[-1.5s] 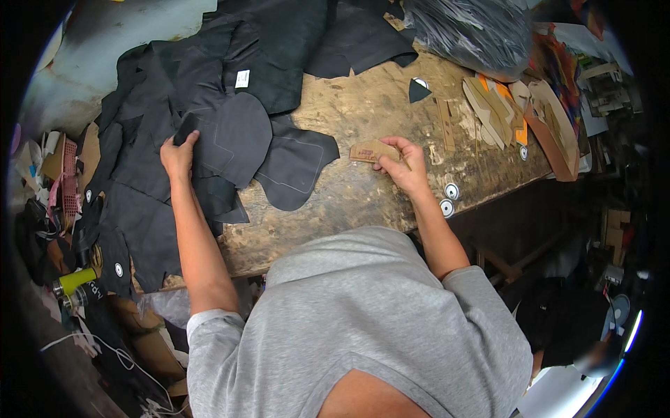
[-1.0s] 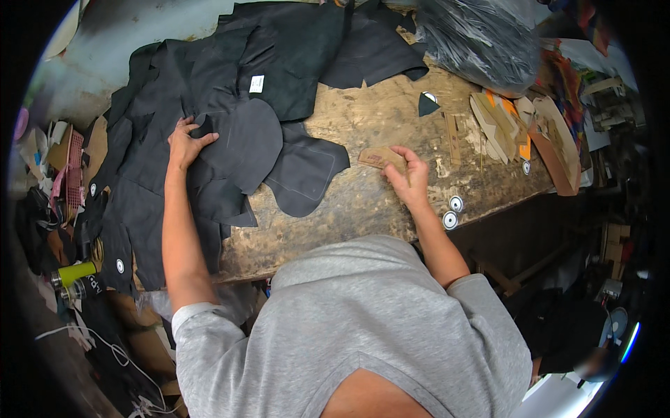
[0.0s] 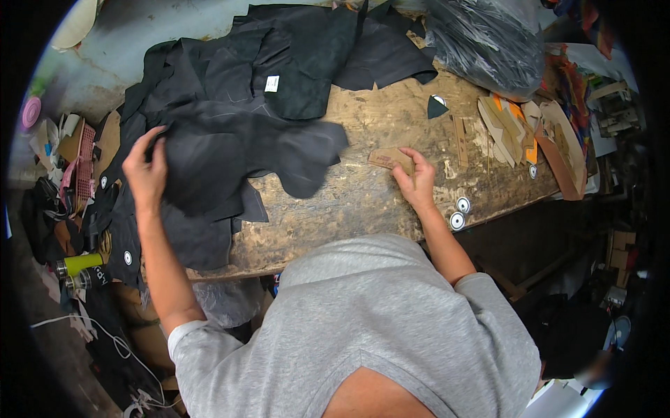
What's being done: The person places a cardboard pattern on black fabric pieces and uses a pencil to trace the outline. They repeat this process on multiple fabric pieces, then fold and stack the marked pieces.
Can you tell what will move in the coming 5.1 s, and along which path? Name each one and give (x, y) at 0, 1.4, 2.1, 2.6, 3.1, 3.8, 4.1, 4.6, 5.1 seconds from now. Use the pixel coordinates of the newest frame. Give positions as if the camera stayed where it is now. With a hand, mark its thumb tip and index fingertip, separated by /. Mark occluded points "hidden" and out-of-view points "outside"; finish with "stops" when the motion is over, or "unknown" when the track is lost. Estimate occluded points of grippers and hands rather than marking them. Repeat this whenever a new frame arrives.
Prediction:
angular cardboard pattern: (390, 159) (385, 160) (392, 132) (392, 100) (431, 92) (402, 106) (297, 96) (412, 78) (430, 110)
yellow pencil: hidden (403, 168) (408, 146) (422, 139) (443, 123) (425, 125) (326, 107) (383, 127) (426, 145)
large black fabric piece with rounded lobes: (241, 155) (214, 128) stops
long tapered black fabric piece: (384, 56) (404, 35) (349, 174) (321, 172) (366, 161) (334, 171) (208, 190) (223, 179) (223, 179)
left hand: (158, 141)/(157, 129) (376, 53)/(377, 48) (305, 210)/(309, 198) (280, 208)/(267, 184) (299, 205)/(289, 189) (260, 173)/(250, 166) (139, 192)/(123, 193) (287, 119)/(279, 111) (351, 71)/(331, 45)
right hand: (395, 164)/(398, 152) (390, 166)/(393, 153) (395, 139)/(393, 136) (403, 117)/(389, 118) (439, 102)/(445, 113) (407, 108)/(404, 113) (311, 99)/(314, 94) (410, 88)/(414, 97) (430, 122)/(428, 131)

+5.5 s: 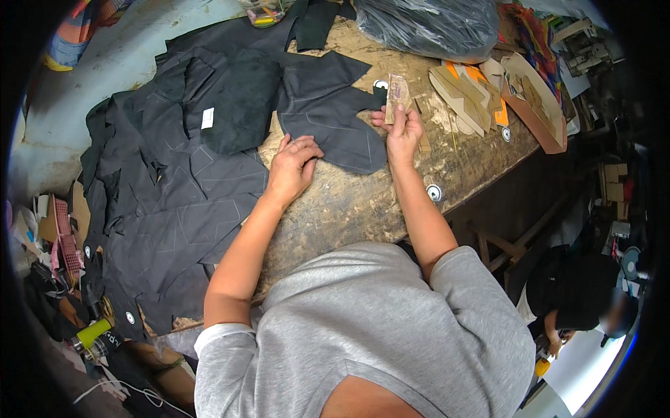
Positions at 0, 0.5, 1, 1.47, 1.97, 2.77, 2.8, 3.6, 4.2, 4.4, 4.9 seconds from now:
angular cardboard pattern: (397, 98) (367, 109) (350, 222) (367, 168) (327, 173) (328, 176) (328, 176) (327, 171) (325, 169) (319, 165) (330, 180)
yellow pencil: (380, 130) (381, 121) (377, 231) (372, 201) (365, 169) hidden hidden (366, 166) (348, 176) (334, 165) (314, 149)
small jagged black fabric piece: (330, 110) (325, 117) (327, 163) (315, 162) (325, 147) (315, 166) (294, 166) stops
left hand: (314, 160)/(320, 155) (305, 147)/(281, 131) (298, 159)/(280, 138) (273, 144)/(268, 130) (339, 197)/(318, 169) (340, 197)/(316, 169) (341, 197)/(316, 169) (342, 199)/(314, 166) (345, 207)/(314, 166) (339, 193)/(310, 165) (340, 193)/(323, 171)
right hand: (398, 104)/(389, 109) (372, 107)/(375, 109) (357, 224)/(362, 220) (368, 178)/(376, 155) (350, 173)/(349, 154) (367, 138)/(367, 127) (373, 135)/(371, 125) (347, 181)/(343, 179) (335, 186)/(332, 183) (329, 178)/(326, 176) (308, 160)/(310, 161)

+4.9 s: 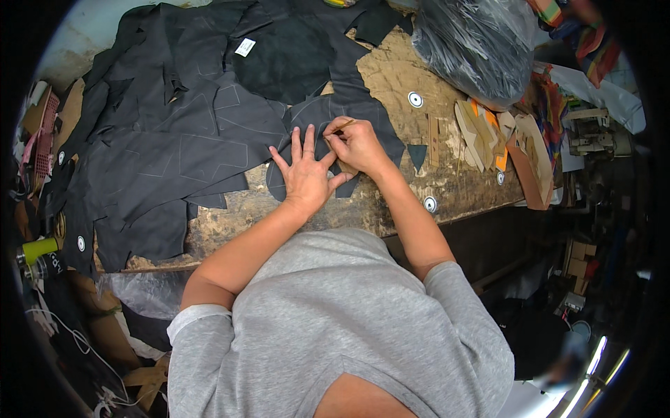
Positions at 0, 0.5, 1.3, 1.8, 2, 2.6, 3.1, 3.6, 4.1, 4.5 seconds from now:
yellow pencil: (340, 127) (352, 133) (364, 183) (370, 183) (377, 172) (354, 134) (344, 131) (365, 140) (368, 157) (376, 152)
right hand: (331, 135)/(331, 137) (349, 135)/(347, 131) (352, 181)/(353, 177) (356, 185)/(356, 179) (364, 176)/(364, 171) (342, 139)/(340, 136) (335, 134)/(334, 131) (355, 142)/(356, 139) (362, 157)/(361, 154) (360, 153)/(359, 151)

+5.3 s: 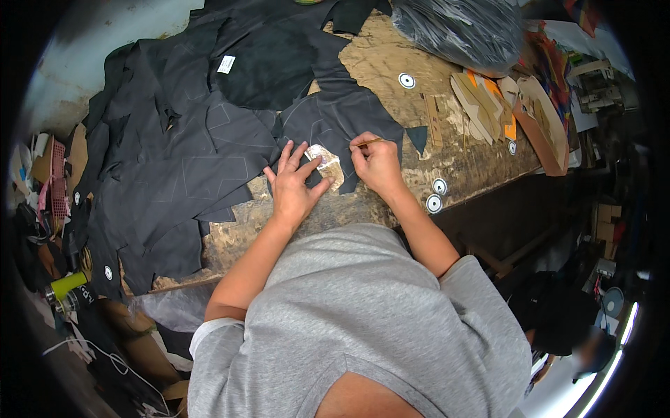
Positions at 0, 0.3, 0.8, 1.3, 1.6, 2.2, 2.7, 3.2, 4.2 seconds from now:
angular cardboard pattern: (327, 166) (326, 165) (330, 170) (482, 109) (486, 102) (486, 102) (486, 102) hidden hidden
rectangular cardboard strip pattern: (432, 121) (432, 121) (432, 121) (432, 121) (432, 121) (432, 121) (432, 121) (438, 112) (349, 131)
long tapered black fabric piece: (186, 183) (186, 183) (186, 183) (186, 183) (186, 183) (186, 183) (186, 183) (182, 198) (244, 170)
small jagged black fabric piece: (337, 125) (337, 125) (337, 125) (336, 129) (335, 139) (333, 149) (393, 46) stops
left hand: (331, 183)/(319, 162) (329, 182)/(318, 161) (321, 177)/(313, 153) (312, 156)/(284, 131) (300, 159)/(295, 138) (295, 164)/(289, 140) (259, 97)/(233, 59) (202, 170)/(186, 140) (217, 210)/(207, 199)
right hand: (354, 146)/(353, 144) (353, 147)/(353, 145) (336, 164)/(333, 151) (467, 116)/(480, 113) (388, 127)/(410, 112) (361, 118)/(366, 102) (439, 91)/(453, 91) (440, 124)/(445, 120) (358, 143)/(362, 129)

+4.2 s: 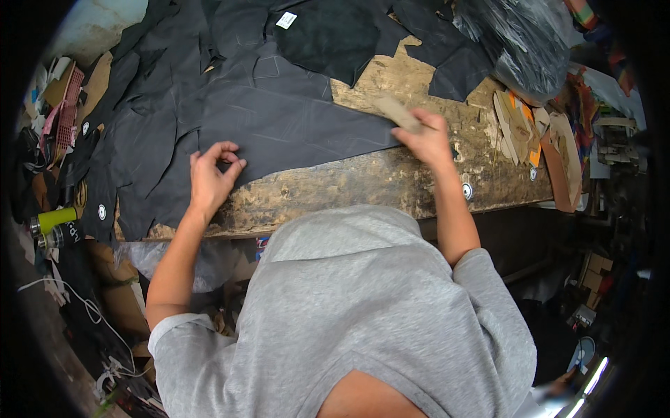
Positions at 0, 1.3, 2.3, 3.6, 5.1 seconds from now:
yellow pencil: hidden (443, 139) (332, 147) (403, 148) (397, 152)
rectangular cardboard strip pattern: (399, 115) (353, 149) (362, 151) (360, 147) (350, 149)
long tapered black fabric piece: (288, 125) (346, 118) stops
left hand: (241, 164)/(233, 150) (349, 198)/(348, 172) (387, 214)/(372, 184) (389, 171)/(369, 153) unknown
right hand: (400, 130)/(406, 118) (430, 128)/(418, 129) (325, 154)/(321, 150) (392, 146)/(391, 144) (378, 159)/(385, 145)

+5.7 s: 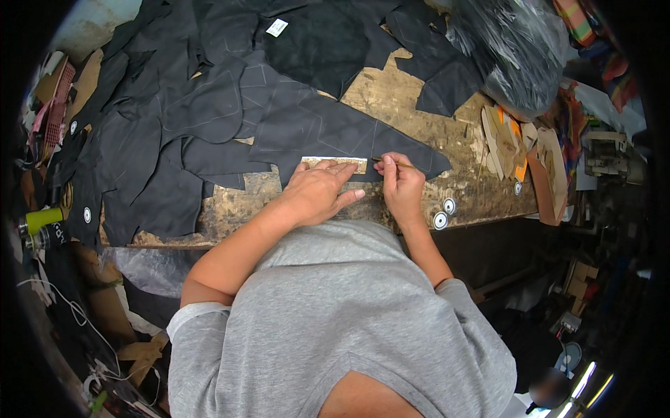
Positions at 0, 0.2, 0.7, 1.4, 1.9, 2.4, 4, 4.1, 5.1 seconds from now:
yellow pencil: (395, 163) (383, 171) (324, 172) (393, 167) (375, 164) (396, 136) (392, 45) (414, 46) (424, 123)
rectangular cardboard strip pattern: (334, 164) (334, 163) (337, 163) (341, 164) (320, 205) (312, 220) (308, 198) (308, 198) (292, 191)
large black fabric piece with rounded lobes: (199, 107) (199, 107) (199, 107) (199, 107) (199, 107) (199, 107) (278, 83) (289, 80) (411, 106)
left hand: (360, 195)/(350, 164) (358, 185)/(349, 161) (356, 128)/(338, 146) (342, 181)/(340, 150) (317, 216)/(327, 196) (299, 221)/(304, 215) (313, 206)/(303, 201) (312, 205)/(302, 201) (291, 199)/(285, 195)
right hand: (385, 156)/(381, 156) (373, 166)/(375, 164) (316, 175)/(314, 171) (384, 165)/(385, 164) (359, 162)/(362, 164) (386, 131)/(398, 118) (366, 58)/(377, 56) (387, 58)/(399, 57) (405, 119)/(412, 111)

